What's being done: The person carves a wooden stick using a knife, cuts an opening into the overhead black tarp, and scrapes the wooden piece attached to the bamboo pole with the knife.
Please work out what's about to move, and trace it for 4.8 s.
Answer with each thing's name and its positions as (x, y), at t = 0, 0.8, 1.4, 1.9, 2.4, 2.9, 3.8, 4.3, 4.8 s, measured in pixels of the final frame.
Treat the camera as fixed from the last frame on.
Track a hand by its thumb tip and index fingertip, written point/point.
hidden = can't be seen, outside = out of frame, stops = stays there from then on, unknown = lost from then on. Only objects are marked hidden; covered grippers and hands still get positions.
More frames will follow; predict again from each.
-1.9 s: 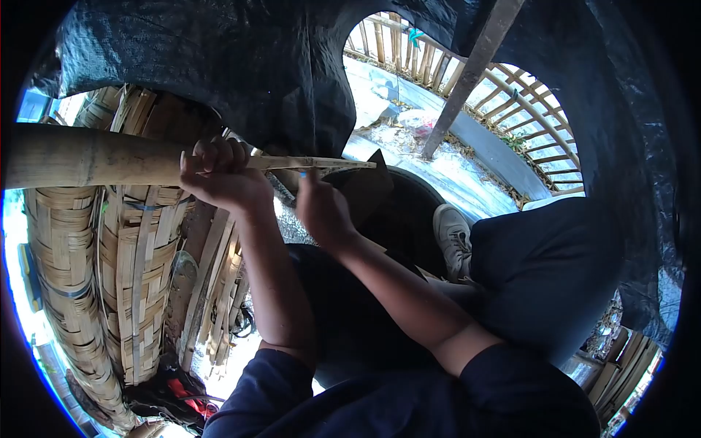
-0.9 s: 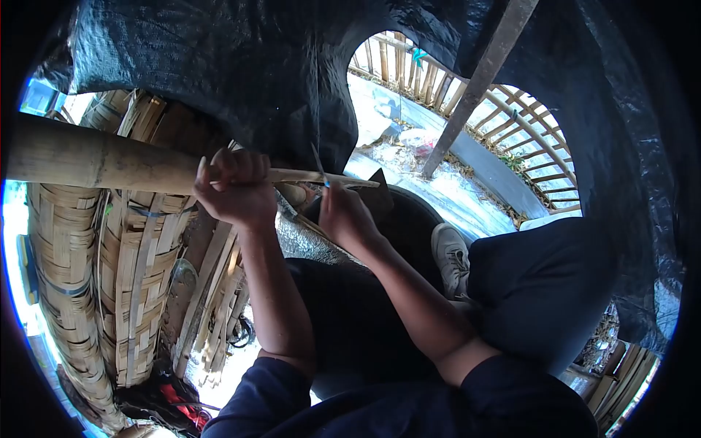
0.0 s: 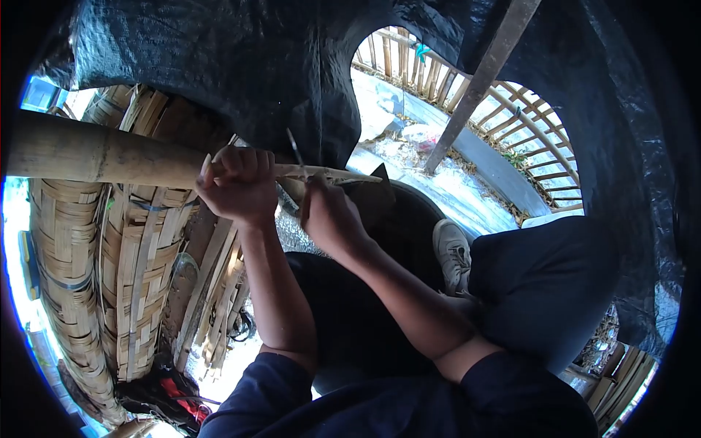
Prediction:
blue-handled knife: (305, 175) (352, 179) (302, 192) (298, 185) (312, 182) (313, 184) (352, 182) (306, 181) (306, 182)
left hand: (204, 162)/(231, 178) (206, 156)/(232, 172) (199, 162)/(223, 173) (192, 162)/(218, 171) (191, 154)/(218, 165) (189, 161)/(213, 170) (206, 154)/(240, 166) (191, 150)/(223, 162) (189, 152)/(219, 163)
right hand: (308, 191)/(313, 190) (348, 183)/(353, 185) (304, 201)/(311, 197) (305, 206)/(313, 196) (314, 204)/(321, 193) (320, 206)/(325, 196) (342, 198)/(351, 194) (310, 201)/(319, 195) (313, 200)/(320, 194)

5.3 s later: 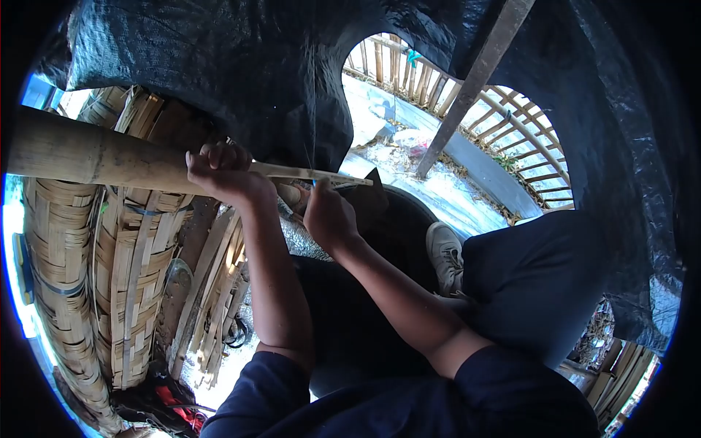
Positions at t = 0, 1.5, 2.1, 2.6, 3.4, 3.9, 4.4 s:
tapered wooden stick: (282, 171) (286, 189) (297, 186) (294, 185) (305, 181) stops
blue-handled knife: (313, 183) (330, 182) (329, 184) (321, 183) (331, 176) (357, 176) (347, 190)
left hand: (191, 155)/(217, 167) (203, 162)/(247, 179) (221, 153)/(256, 174) (211, 155)/(246, 173) (238, 156)/(267, 177) (231, 152)/(260, 176) (228, 141)/(277, 158)
right hand: (318, 201)/(322, 190) (327, 191)/(335, 188) (335, 197)/(341, 191) (322, 192)/(330, 191) (343, 199)/(345, 192) (360, 187)/(366, 193) (354, 220)/(356, 211)

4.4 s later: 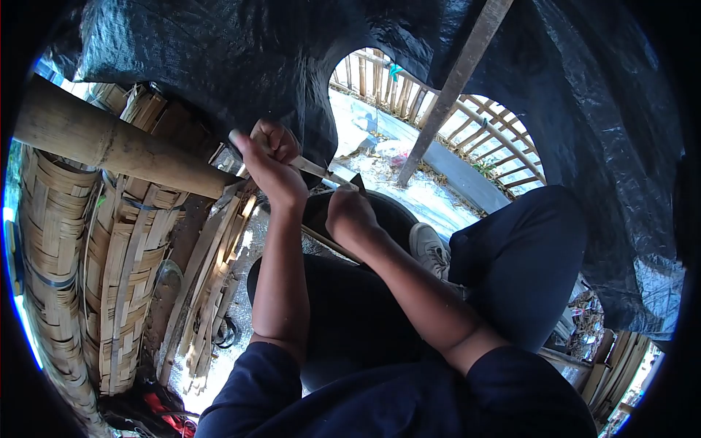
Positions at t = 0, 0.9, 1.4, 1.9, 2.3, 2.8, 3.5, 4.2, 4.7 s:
tapered wooden stick: (305, 165) (327, 179) (284, 161) (272, 163) (272, 161) (262, 165) (282, 166) (292, 177) (317, 189)
blue-handled knife: (334, 186) (345, 198) (334, 179) (329, 173) (330, 175) (378, 224) (374, 162) (345, 166) (353, 209)
left hand: (239, 128)/(278, 146) (259, 145)/(289, 156) (225, 128)/(258, 123) (211, 133)/(245, 126) (209, 132)/(241, 126) (201, 129)/(234, 129) (229, 128)/(280, 141) (245, 136)/(277, 140) (260, 142)/(279, 176)
right hand: (341, 213)/(342, 206) (338, 219)/(342, 215) (321, 175)/(329, 186) (315, 179)/(321, 187) (313, 179)/(321, 186) (365, 229)/(365, 233) (373, 164)/(366, 167) (344, 174)/(339, 181) (356, 213)/(351, 221)

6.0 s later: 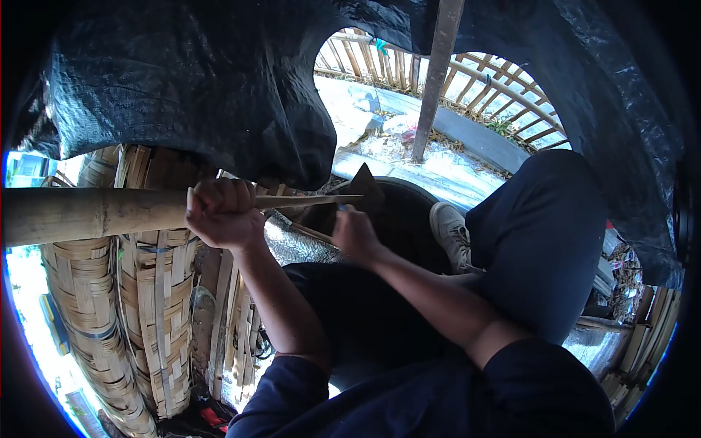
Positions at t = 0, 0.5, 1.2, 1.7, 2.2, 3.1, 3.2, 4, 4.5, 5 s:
tapered wooden stick: (277, 201) (266, 201) (259, 210) (255, 213) (253, 213) (256, 210) (254, 210) (250, 207) (259, 193) (259, 202)
blue-handled knife: (340, 206) (324, 192) (316, 198) (316, 200) (327, 203) (325, 202) (361, 203) (302, 203) (341, 183) (273, 199)
left hand: (189, 196)/(214, 211) (183, 194)/(205, 210) (174, 211)/(195, 221) (172, 212)/(193, 222) (172, 213)/(191, 224) (171, 211)/(190, 221) (172, 210)/(192, 219) (173, 206)/(191, 216) (171, 198)/(190, 191) (179, 204)/(209, 213)
right hand: (340, 217)/(341, 216) (326, 205)/(327, 204) (321, 208)/(325, 207) (320, 209)/(324, 209) (330, 209)/(333, 211) (329, 210)/(332, 211) (359, 211)/(362, 213) (308, 211)/(312, 213) (341, 183)/(346, 192) (288, 224)/(289, 219)

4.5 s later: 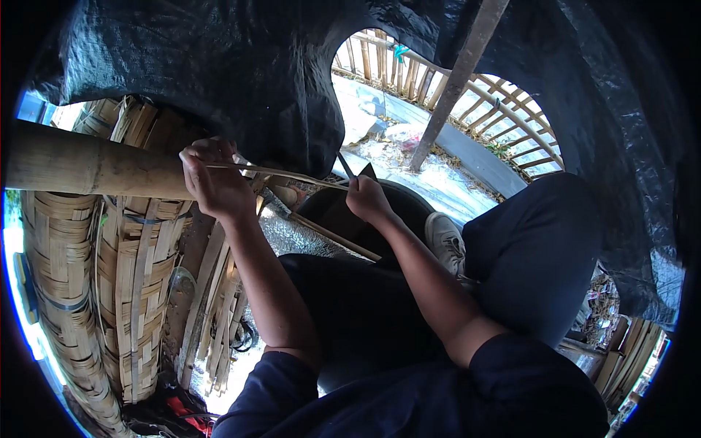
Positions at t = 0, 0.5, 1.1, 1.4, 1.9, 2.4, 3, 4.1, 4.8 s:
tapered wooden stick: (274, 172) (287, 178) (281, 180) (280, 179) (278, 182) (276, 184) stops
blue-handled knife: (352, 177) (291, 180) (341, 190) (295, 187) (292, 191) (309, 185) (302, 188) (302, 190) (312, 191)
left hand: (184, 157)/(206, 154) (196, 164)/(226, 182) (196, 168)/(221, 183) (201, 163)/(219, 179) (203, 167)/(218, 181) (199, 170)/(216, 182) (186, 170)/(209, 181) stops
right hand: (352, 178)/(354, 188) (302, 209)/(305, 203) (337, 195)/(339, 197) (300, 198)/(305, 203) (296, 204)/(301, 208) (312, 200)/(317, 201) (307, 198)/(313, 198) (303, 199)/(308, 196) (316, 199)/(318, 200)

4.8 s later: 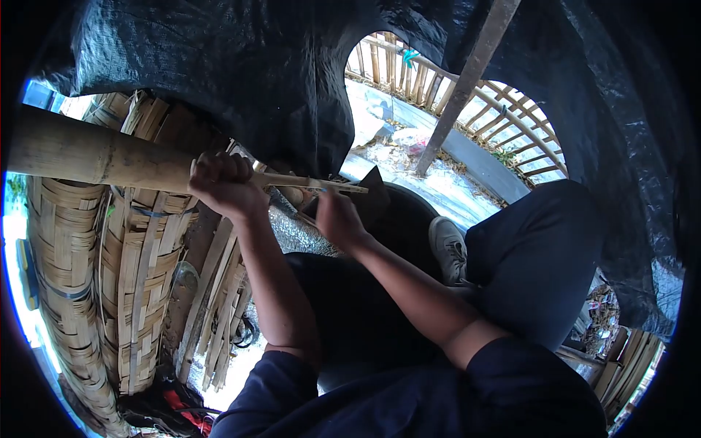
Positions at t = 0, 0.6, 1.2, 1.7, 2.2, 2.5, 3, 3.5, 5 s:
blue-handled knife: (319, 191) (308, 190) (297, 177) (310, 195) (310, 179) (314, 192) (330, 182) (318, 188) (342, 188)
left hand: (196, 166)/(214, 179) (186, 171)/(204, 181) (189, 171)/(210, 182) (185, 175)/(204, 183) (187, 175)/(204, 186) (188, 171)/(204, 180) (216, 157)/(231, 175) (202, 165)/(216, 174) (222, 149)/(244, 168)
right hand: (322, 199)/(324, 200) (310, 196)/(315, 196) (298, 189)/(308, 192) (310, 197)/(316, 196) (312, 188)/(319, 190) (317, 197)/(324, 199) (337, 194)/(338, 194) (319, 193)/(322, 202) (347, 204)/(351, 207)

